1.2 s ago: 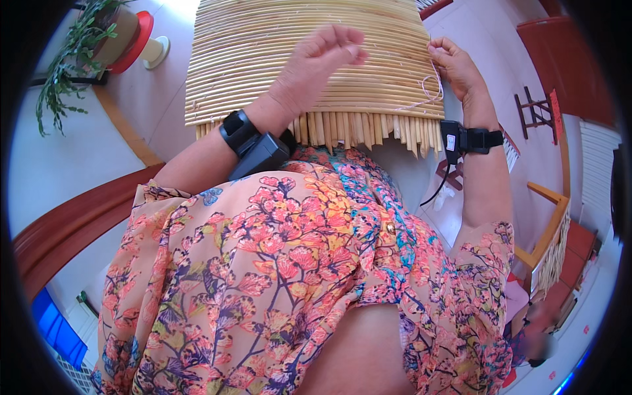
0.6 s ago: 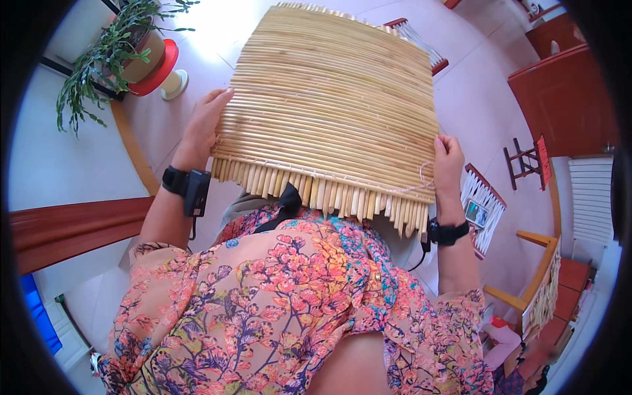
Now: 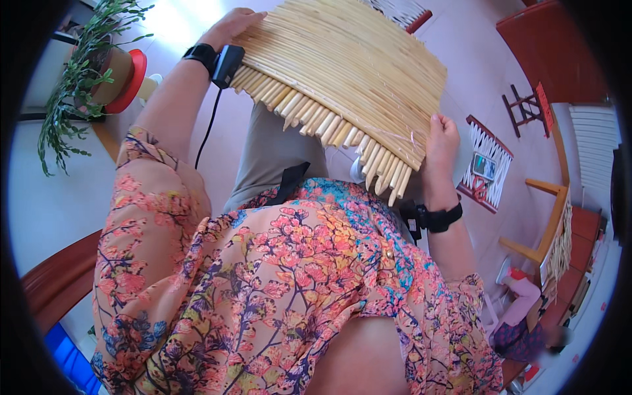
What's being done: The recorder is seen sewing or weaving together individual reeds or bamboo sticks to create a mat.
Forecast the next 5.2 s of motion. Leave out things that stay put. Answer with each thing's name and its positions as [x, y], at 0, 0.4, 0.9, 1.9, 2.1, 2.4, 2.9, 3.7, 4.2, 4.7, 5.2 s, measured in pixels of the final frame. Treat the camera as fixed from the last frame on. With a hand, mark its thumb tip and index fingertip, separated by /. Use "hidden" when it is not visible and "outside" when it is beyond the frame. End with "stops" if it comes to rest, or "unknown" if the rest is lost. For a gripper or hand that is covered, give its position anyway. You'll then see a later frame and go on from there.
woven reed mat: [341, 77] [326, 69] [328, 69] [335, 75] [334, 75] [333, 75] [330, 75] [329, 76] [331, 75] stops
needle with pale string: [414, 141] [389, 130] [391, 129] [370, 95] [371, 95] [370, 95] [364, 94] [350, 105] stops
left hand: [266, 11]/[259, 13] [233, 9]/[235, 19] [325, 119]/[334, 135] [322, 128]/[329, 117] [320, 127]/[329, 120] [319, 126]/[329, 124] [320, 125]/[326, 133] [325, 127]/[327, 143] [327, 128]/[332, 145] unknown
right hand: [432, 110]/[429, 113] [415, 109]/[411, 110] [428, 114]/[425, 114] [370, 114]/[367, 108] [373, 116]/[368, 107] [377, 117]/[363, 103] [367, 115]/[365, 109] [360, 104]/[361, 101] [355, 102]/[356, 99] [356, 105]/[355, 103] [356, 107]/[354, 105]

